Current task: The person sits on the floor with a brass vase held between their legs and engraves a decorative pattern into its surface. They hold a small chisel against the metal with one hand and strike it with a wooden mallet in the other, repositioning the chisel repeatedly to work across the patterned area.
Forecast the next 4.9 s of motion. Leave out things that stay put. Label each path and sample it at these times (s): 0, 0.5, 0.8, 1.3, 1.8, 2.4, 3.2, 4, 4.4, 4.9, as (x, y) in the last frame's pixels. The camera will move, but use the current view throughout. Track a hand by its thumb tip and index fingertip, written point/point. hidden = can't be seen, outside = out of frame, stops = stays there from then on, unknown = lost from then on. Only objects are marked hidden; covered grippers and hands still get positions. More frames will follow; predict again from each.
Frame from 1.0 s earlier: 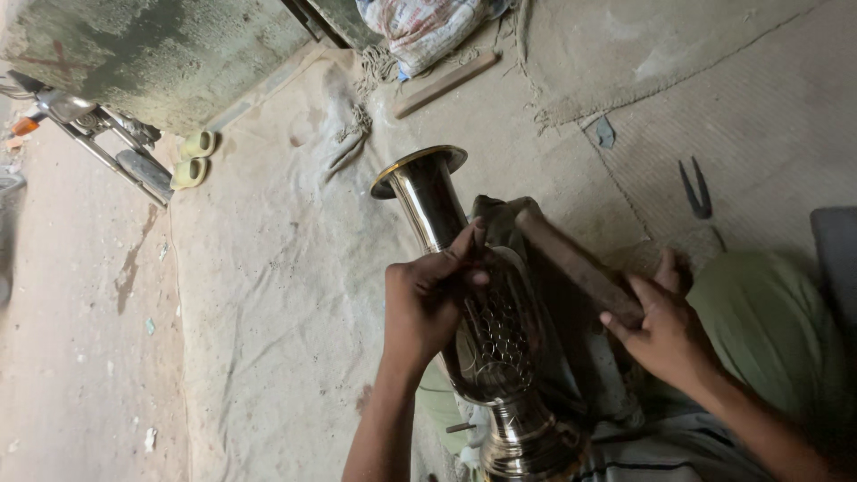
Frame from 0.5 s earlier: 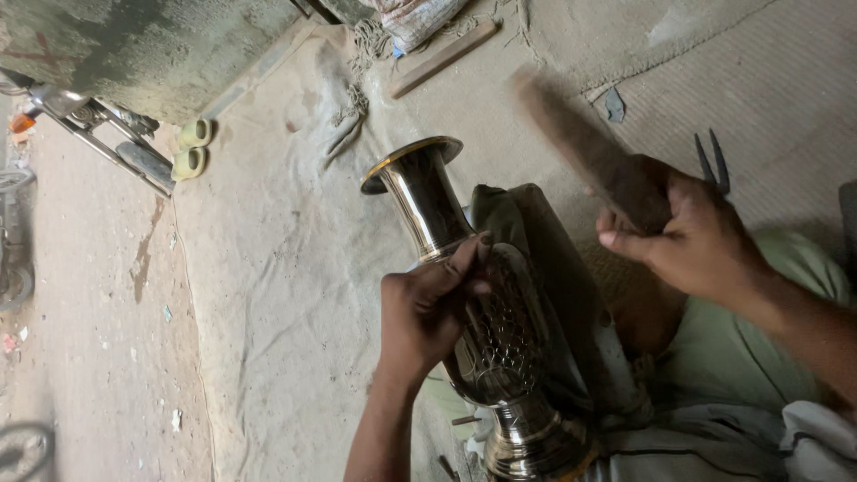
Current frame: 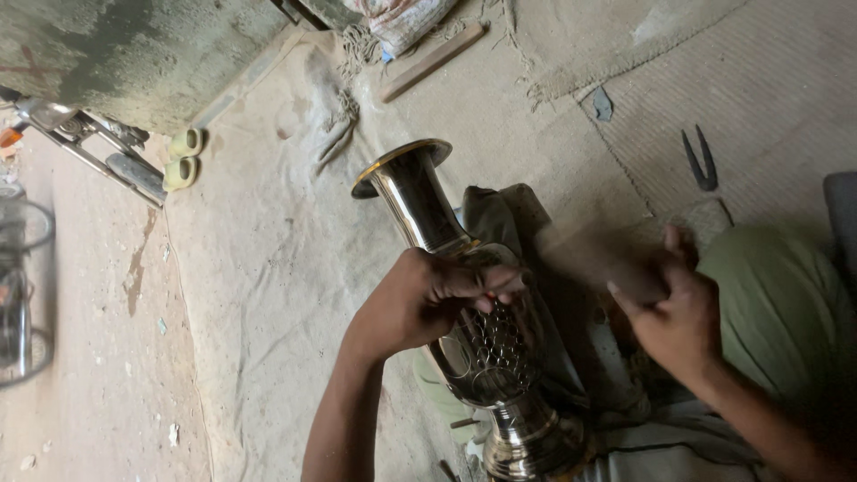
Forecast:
long wooden mallet stick: (620, 268) (603, 273) (611, 256) (598, 189) (426, 84) (482, 127) (615, 213) (514, 75) (454, 119) (439, 134)
small chisel with red band: (506, 284) (523, 287) (367, 261) (422, 221) (416, 233) (433, 227) (490, 243) (428, 223) (416, 238) (415, 236)
left hand: (462, 305)/(513, 273) (485, 302)/(525, 284) (397, 274)/(366, 237) (442, 237)/(412, 203) (444, 248)/(404, 211) (453, 249)/(447, 232) (475, 267)/(502, 232) (446, 242)/(428, 206) (440, 246)/(414, 226) (440, 248)/(403, 225)
right hand: (612, 283)/(620, 263) (623, 292)/(630, 276) (623, 287)/(635, 265) (629, 209)/(600, 167) (463, 132)/(460, 108) (524, 154)/(503, 149) (628, 225)/(620, 205) (543, 138)/(524, 110) (514, 117)/(489, 120) (488, 117)/(459, 122)

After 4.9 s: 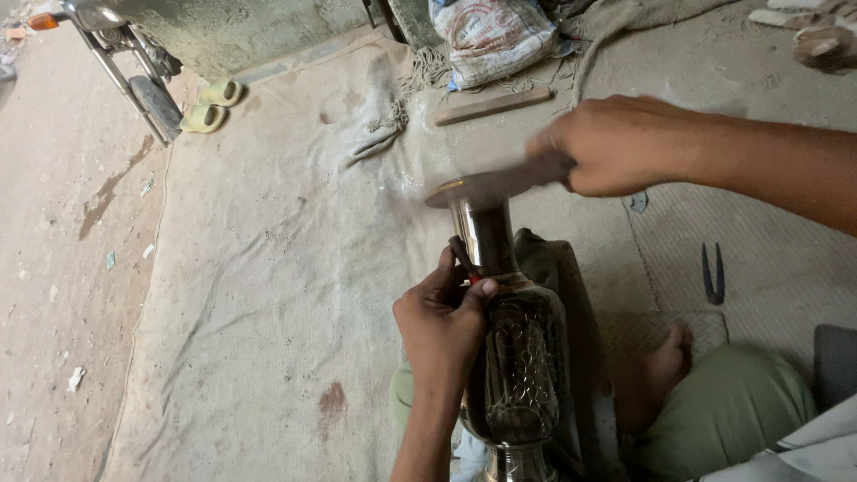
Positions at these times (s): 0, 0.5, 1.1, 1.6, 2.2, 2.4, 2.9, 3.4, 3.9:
long wooden mallet stick: (522, 177) (581, 199) (654, 271) (641, 231) (573, 173) (564, 167) (573, 160) (612, 205) (645, 169)
small chisel with red band: (466, 261) (489, 256) (533, 275) (485, 252) (475, 260) (466, 268) (476, 266) (487, 267) (510, 270)
left hand: (488, 280)/(456, 247) (501, 283)/(498, 256) (521, 301)/(544, 264) (497, 278)/(482, 232) (493, 278)/(467, 244) (488, 282)/(461, 254) (496, 284)/(472, 247) (502, 287)/(491, 256) (513, 299)/(519, 260)
right hand: (575, 178)/(543, 173) (632, 220)/(586, 195) (669, 298)/(657, 261) (663, 257)/(650, 211) (614, 180)/(565, 162) (609, 165)/(558, 150) (636, 181)/(595, 162) (636, 223)/(611, 202) (639, 241)/(625, 198)

